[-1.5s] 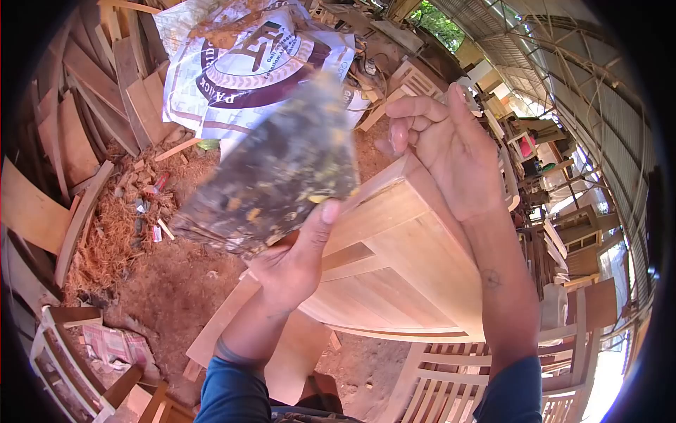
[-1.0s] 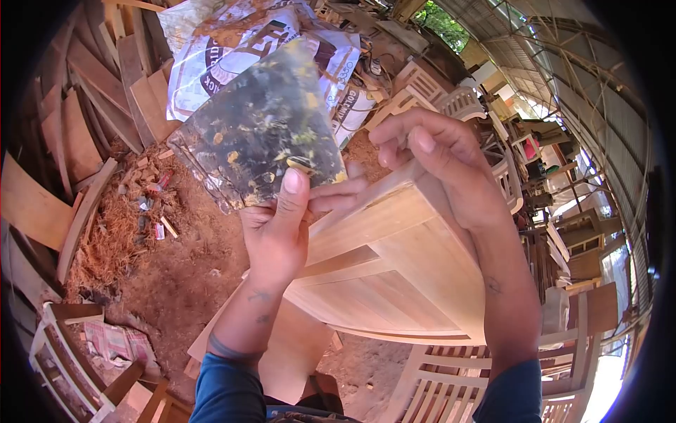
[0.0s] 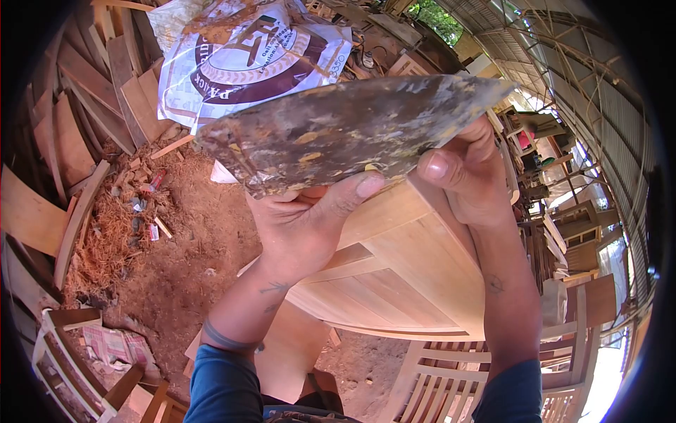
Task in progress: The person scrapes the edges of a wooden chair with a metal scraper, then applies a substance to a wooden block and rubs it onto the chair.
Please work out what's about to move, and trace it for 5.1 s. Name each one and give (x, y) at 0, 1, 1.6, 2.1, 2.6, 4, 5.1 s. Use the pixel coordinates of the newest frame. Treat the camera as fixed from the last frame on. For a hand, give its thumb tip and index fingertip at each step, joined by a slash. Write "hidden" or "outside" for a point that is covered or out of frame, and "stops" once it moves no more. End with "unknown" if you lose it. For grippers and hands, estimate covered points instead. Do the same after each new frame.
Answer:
stained metal scraper blade: (343, 132) (363, 171) (357, 148) (346, 136) (382, 212) (436, 267) (424, 269)
left hand: (375, 192)/(355, 137) (366, 191)/(365, 155) (369, 197)/(361, 147) (360, 198)/(351, 147) (364, 215)/(366, 180) (376, 230)/(378, 221) (368, 237)/(369, 226)
right hand: (413, 162)/(422, 143) (418, 195)/(418, 160) (418, 182)/(420, 125) (395, 172)/(394, 140) (430, 192)/(419, 162) (442, 206)/(421, 186) (414, 207)/(417, 199)

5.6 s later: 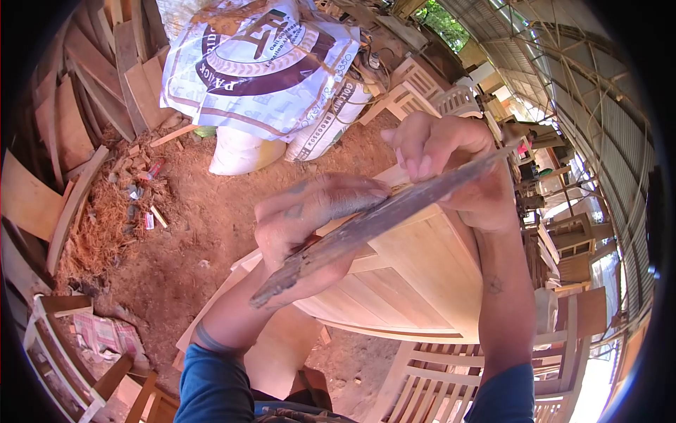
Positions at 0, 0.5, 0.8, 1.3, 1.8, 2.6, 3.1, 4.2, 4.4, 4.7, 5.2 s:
stained metal scraper blade: (375, 220) (400, 234) (395, 246) (419, 267) (421, 270) (411, 269) (370, 238) (388, 263) (378, 255) (379, 243) (330, 181)
left hand: (368, 227)/(375, 195) (385, 206)/(385, 191) (374, 232)/(374, 196) (381, 222)/(387, 197) (376, 220)/(376, 218) (375, 224)/(378, 205) (367, 220)/(352, 212) (360, 231)/(367, 203) (357, 228)/(357, 206) (364, 228)/(359, 199) (354, 209)/(350, 188)
right hand: (423, 198)/(427, 179) (436, 198)/(435, 175) (425, 202)/(429, 186) (446, 214)/(442, 191) (438, 221)/(438, 213) (427, 210)/(429, 201) (405, 209)/(413, 192) (415, 207)/(418, 200) (401, 220)/(406, 203) (417, 208)/(410, 189) (384, 193)/(379, 166)

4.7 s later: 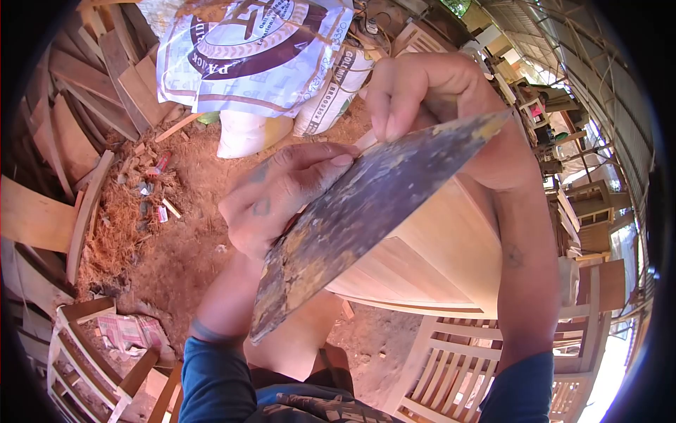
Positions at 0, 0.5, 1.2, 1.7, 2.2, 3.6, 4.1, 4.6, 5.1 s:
stained metal scraper blade: (364, 209) (302, 141) (320, 162) (342, 134) (321, 125) (395, 208) (447, 240) (447, 243) (342, 182)
left hand: (349, 193)/(340, 158) (336, 172)/(328, 146) (335, 170)/(324, 158) (346, 156)/(338, 136) (346, 156)/(337, 125) (373, 191)/(360, 148) (374, 190)/(368, 192) (375, 187)/(374, 186) (356, 169)/(348, 144)
right hand: (402, 159)/(397, 137) (370, 148)/(360, 118) (379, 154)/(378, 121) (390, 129)/(390, 97) (384, 131)/(396, 109) (419, 150)/(426, 107) (448, 171)/(429, 138) (449, 123)/(420, 96) (438, 121)/(409, 100)

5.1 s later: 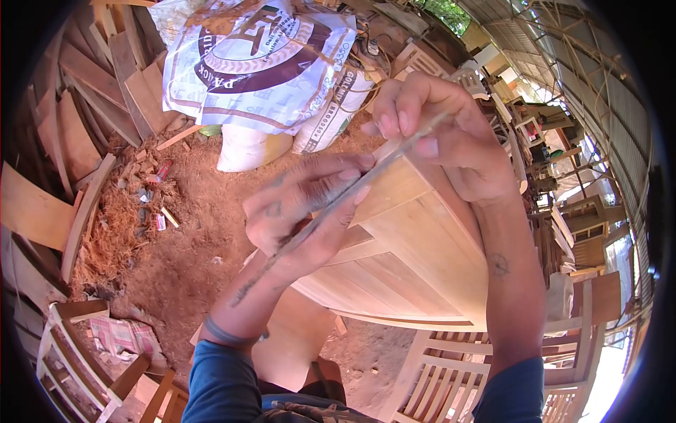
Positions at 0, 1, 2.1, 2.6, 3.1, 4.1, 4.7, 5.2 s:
stained metal scraper blade: (343, 201) (380, 223) (382, 233) (386, 233) (381, 229) (351, 200) (338, 166) (329, 187)
left hand: (356, 190)/(350, 169) (369, 195)/(364, 161) (365, 194)/(366, 166) (363, 194)/(368, 166) (364, 197)/(361, 171) (351, 200)/(349, 164) (351, 180)/(347, 167) (344, 186)/(341, 178)
right hand: (426, 152)/(403, 134) (424, 140)/(406, 128) (426, 144)/(407, 129) (426, 143)/(407, 128) (419, 142)/(401, 128) (432, 148)/(414, 122) stops

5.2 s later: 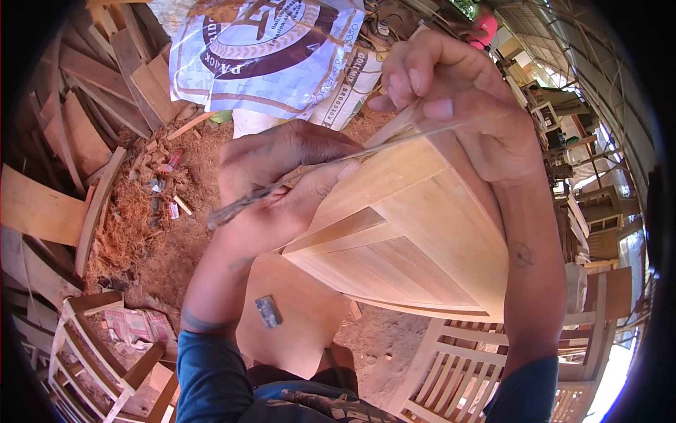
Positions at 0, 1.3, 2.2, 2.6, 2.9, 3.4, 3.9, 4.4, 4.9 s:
stained metal scraper blade: (333, 164) (337, 174) (420, 240) (415, 241) (358, 205) (341, 180) (377, 225) (357, 205) (407, 242)
left hand: (350, 163)/(346, 154) (349, 170)/(345, 152) (365, 196)/(357, 195) (369, 198)/(361, 186) (368, 196)/(349, 168) (355, 177)/(343, 174) (350, 199)/(340, 179) (352, 193)/(346, 167) (350, 204)/(348, 194)
right hand: (440, 111)/(422, 86) (436, 93)/(423, 83) (430, 88)/(417, 78) (424, 88)/(416, 76) (431, 89)/(417, 79) (430, 91)/(414, 79) (425, 96)/(421, 79) stops

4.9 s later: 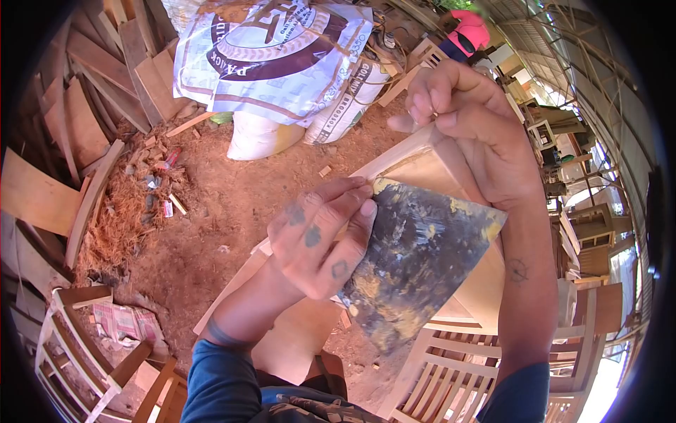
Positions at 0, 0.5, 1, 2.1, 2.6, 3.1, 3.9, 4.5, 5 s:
stained metal scraper blade: (417, 256) (372, 214) (382, 213) (377, 215) (377, 203) (400, 231) (319, 221) (351, 196) (358, 219)
left hand: (364, 217)/(364, 208) (371, 207)/(368, 175) (366, 207)/(364, 181) (371, 214)/(361, 181) (364, 211)/(358, 176) (372, 197)/(369, 182) (340, 213)/(330, 208) (368, 195)/(358, 194) (357, 210)/(352, 197)

